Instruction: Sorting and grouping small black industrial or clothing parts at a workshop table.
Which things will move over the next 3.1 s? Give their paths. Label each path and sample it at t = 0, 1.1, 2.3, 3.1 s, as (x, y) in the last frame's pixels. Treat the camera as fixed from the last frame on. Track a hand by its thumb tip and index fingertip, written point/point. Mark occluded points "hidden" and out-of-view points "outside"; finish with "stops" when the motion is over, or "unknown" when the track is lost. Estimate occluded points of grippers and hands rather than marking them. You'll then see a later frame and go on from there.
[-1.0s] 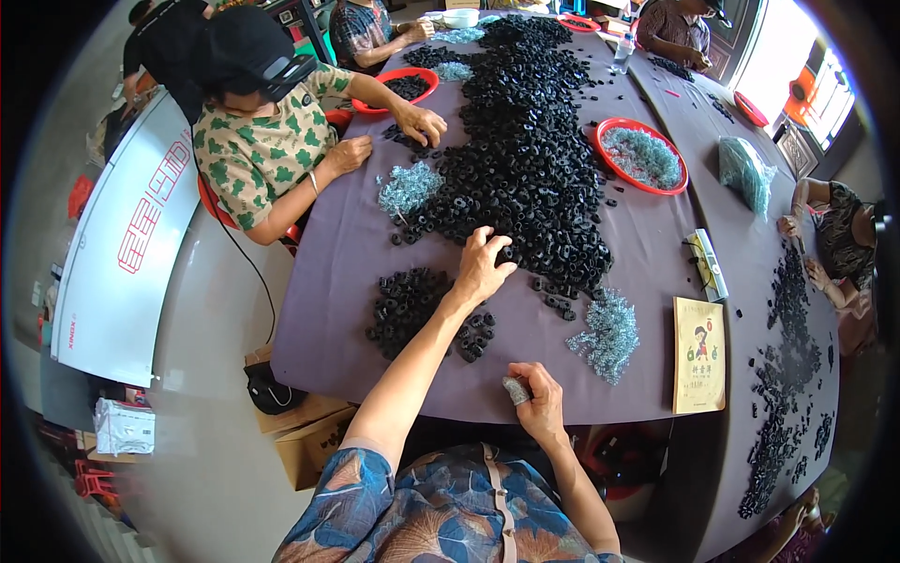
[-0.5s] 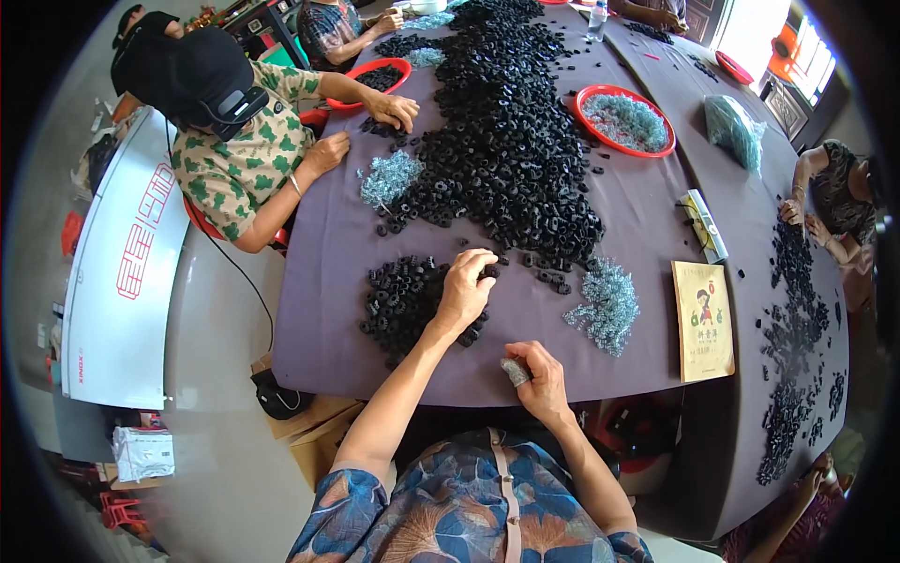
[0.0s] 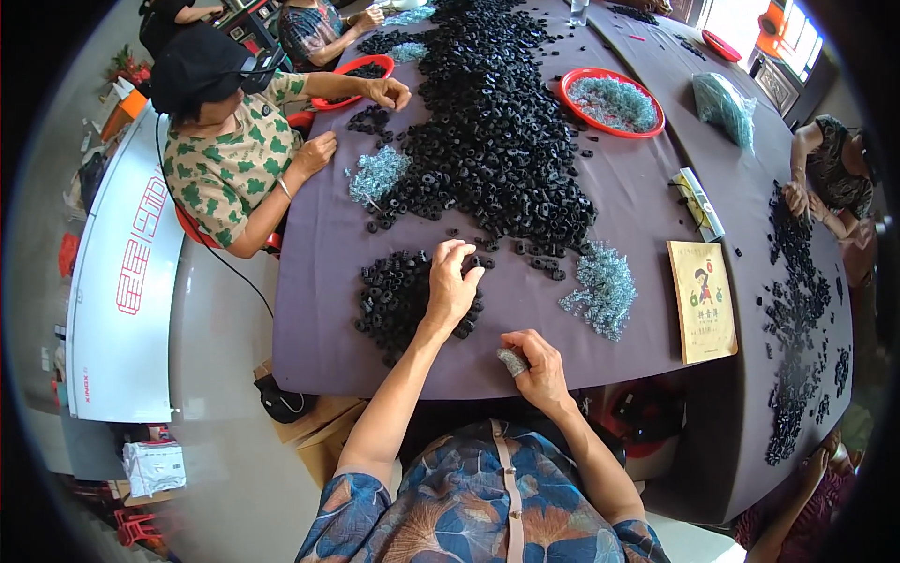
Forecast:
handful of black plastic parts: (472, 265) (466, 304) stops
small black plastic ring part: hidden (509, 333) (517, 324) (524, 323)
left hand: (478, 271)/(473, 249) (504, 319)/(512, 322) (508, 314)/(519, 310) (520, 321)/(522, 310)
right hand: (510, 354)/(509, 339) (589, 330)/(584, 310) (557, 343)/(548, 326) (539, 341)/(541, 320)

